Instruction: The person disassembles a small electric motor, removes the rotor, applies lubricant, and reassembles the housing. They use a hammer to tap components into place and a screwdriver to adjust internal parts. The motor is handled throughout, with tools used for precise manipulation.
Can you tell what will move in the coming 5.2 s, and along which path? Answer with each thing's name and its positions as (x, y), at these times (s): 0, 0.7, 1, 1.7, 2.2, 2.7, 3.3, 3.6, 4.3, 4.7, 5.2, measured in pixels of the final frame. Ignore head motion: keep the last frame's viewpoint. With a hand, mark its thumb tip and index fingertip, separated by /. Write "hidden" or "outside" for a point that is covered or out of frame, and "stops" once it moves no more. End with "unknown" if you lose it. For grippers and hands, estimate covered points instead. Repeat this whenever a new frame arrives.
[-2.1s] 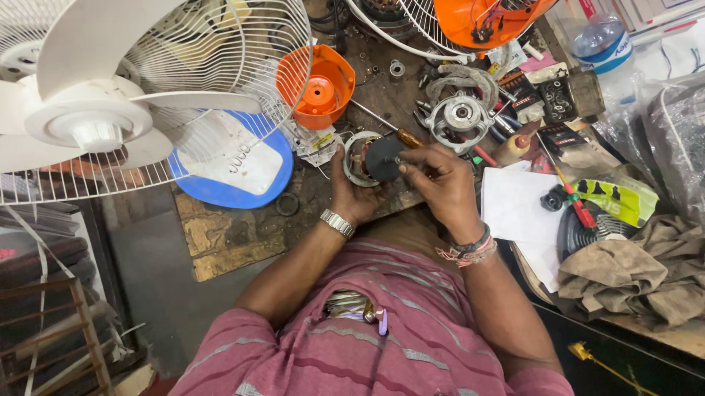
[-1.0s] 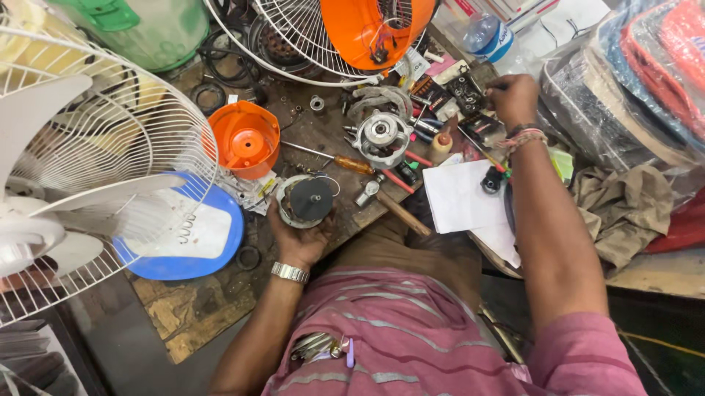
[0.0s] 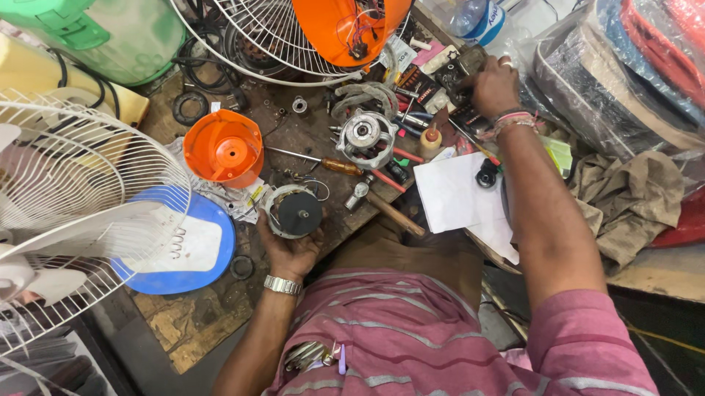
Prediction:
silver motor end cover: (366, 136) (366, 136) (366, 136) (366, 136) (366, 136) (366, 136) (363, 148) (362, 145) (305, 228) stops
right hand: (477, 89)/(460, 87) (476, 80)/(461, 67) (416, 111)/(416, 96) (318, 225)/(311, 216) (328, 221)/(323, 201) (363, 155)/(376, 118) (379, 159)/(376, 137) (376, 159)/(378, 143) (324, 251)/(322, 233) stops

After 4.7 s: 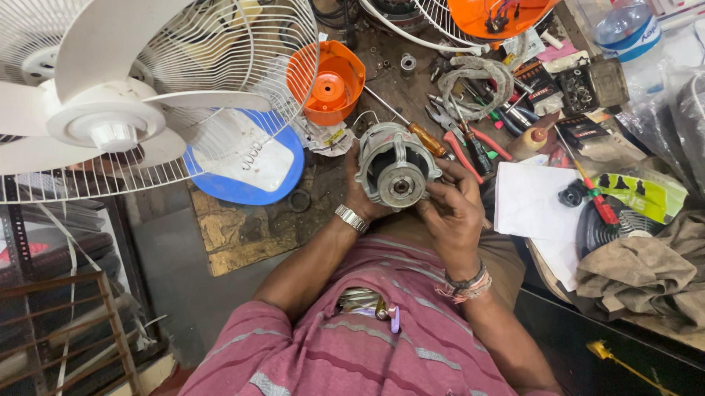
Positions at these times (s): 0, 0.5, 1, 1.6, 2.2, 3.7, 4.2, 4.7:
silver motor end cover: (399, 177) (400, 175) (404, 175) (408, 184) (406, 176) (395, 160) (402, 167) (407, 182)
ball-peen hammer with wooden handle: (465, 189) (465, 189) (465, 189) (465, 189) (465, 189) (474, 189) (459, 186) (479, 172)
left hand: (350, 140)/(406, 139) (349, 139)/(405, 140) (350, 142)/(405, 141) (356, 144)/(404, 140) (356, 145)/(404, 140) (342, 141)/(384, 131) (343, 141)/(391, 132) (345, 146)/(405, 140)
right hand: (419, 202)/(424, 184) (420, 196)/(425, 180) (419, 197)/(426, 172) (387, 205)/(433, 159) (385, 195)/(430, 144) (461, 217)/(486, 186) (453, 225)/(474, 200) (463, 210)/(486, 178)

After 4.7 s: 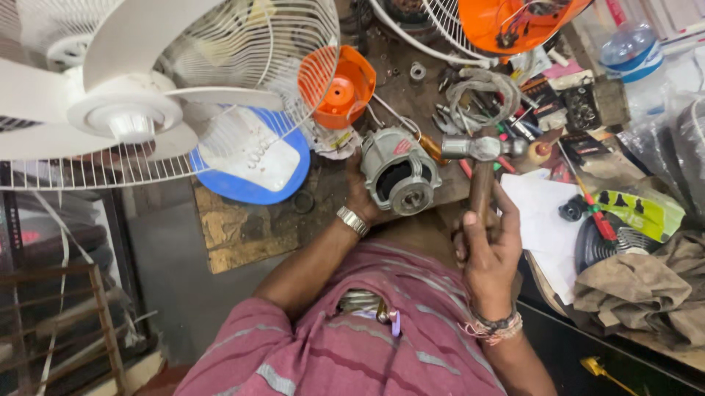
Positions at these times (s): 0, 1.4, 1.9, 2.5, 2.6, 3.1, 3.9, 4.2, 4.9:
electric motor body with black rotor: (397, 164) (390, 165) (392, 163) (393, 150) (391, 150) (401, 143) (420, 151) (425, 156) (426, 155)
silver motor end cover: (409, 189) (398, 182) (400, 178) (415, 152) (418, 153) (439, 151) (453, 164) (456, 175) (454, 178)
ball-peen hammer with wooden handle: (481, 181) (459, 209) (472, 233) (476, 203) (467, 205) (442, 212) stops
left hand: (351, 151)/(408, 149) (350, 148)/(404, 147) (351, 148)/(398, 143) (353, 142)/(387, 135) (356, 141)/(383, 131) (376, 145)/(366, 126) (401, 151)/(383, 124) (406, 154)/(391, 125) (405, 153)/(390, 119)
right hand: (465, 217)/(487, 188) (456, 244)/(469, 224) (454, 248)/(471, 229) (464, 232)/(482, 206) (463, 234)/(472, 210) (443, 201)/(477, 158) (439, 188)/(482, 139) (434, 194)/(488, 149) (443, 183)/(473, 151)

